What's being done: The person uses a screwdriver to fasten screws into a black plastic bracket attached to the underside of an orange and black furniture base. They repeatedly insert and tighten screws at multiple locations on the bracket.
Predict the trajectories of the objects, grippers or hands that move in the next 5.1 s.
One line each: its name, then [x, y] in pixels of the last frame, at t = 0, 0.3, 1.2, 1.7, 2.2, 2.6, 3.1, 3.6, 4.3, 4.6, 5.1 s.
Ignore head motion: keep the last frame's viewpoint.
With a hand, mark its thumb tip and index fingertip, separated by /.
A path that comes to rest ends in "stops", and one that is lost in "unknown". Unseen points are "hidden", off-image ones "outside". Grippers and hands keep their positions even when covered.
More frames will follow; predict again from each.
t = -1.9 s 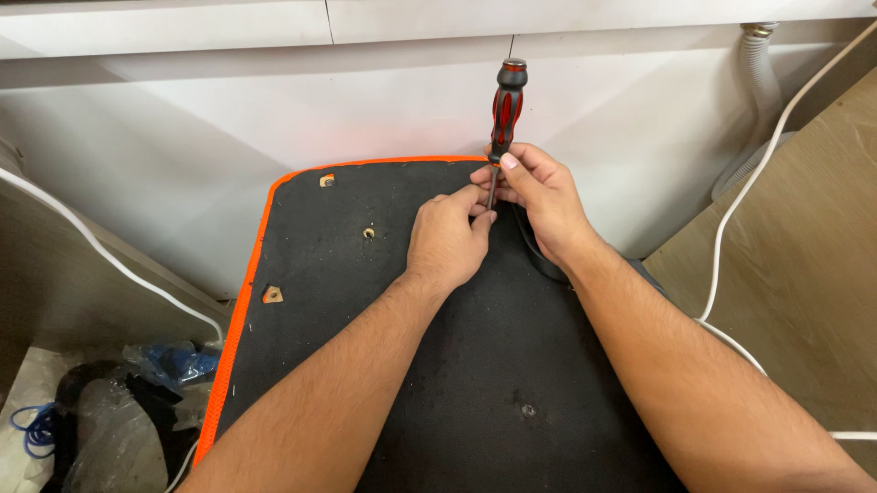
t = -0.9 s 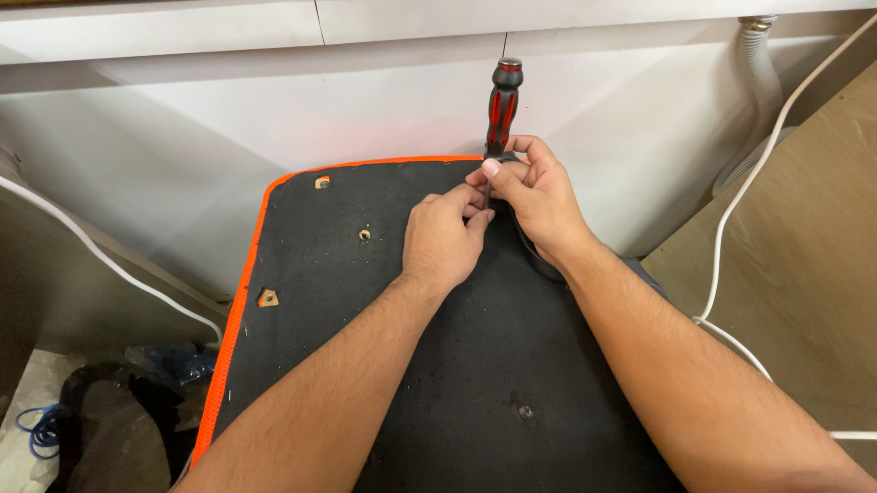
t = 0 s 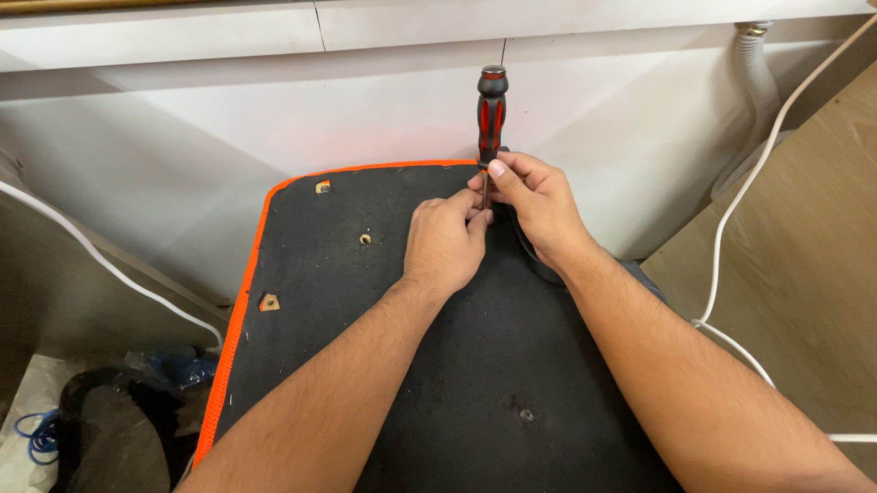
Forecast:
red and black screwdriver: [489, 136] [492, 137] [495, 137] [500, 138] [499, 136] [496, 138] [495, 138] [494, 139] [537, 129] [535, 131] [529, 135]
left hand: [485, 214]/[482, 214] [486, 216]/[483, 216] [486, 217]/[485, 213] [488, 219]/[486, 215] [486, 219]/[485, 210] [489, 217]/[487, 216] [490, 216]/[485, 220] [484, 227]/[483, 211] [481, 230]/[483, 217] [474, 231]/[483, 225] [485, 239]/[470, 233]
right hand: [492, 165]/[479, 158] [491, 169]/[483, 156] [492, 168]/[485, 156] [493, 165]/[485, 159] [497, 164]/[491, 158] [497, 164]/[489, 159] [494, 166]/[489, 160] [494, 166]/[485, 156] [517, 150]/[517, 144] [518, 151]/[516, 147] [514, 155]/[512, 152]

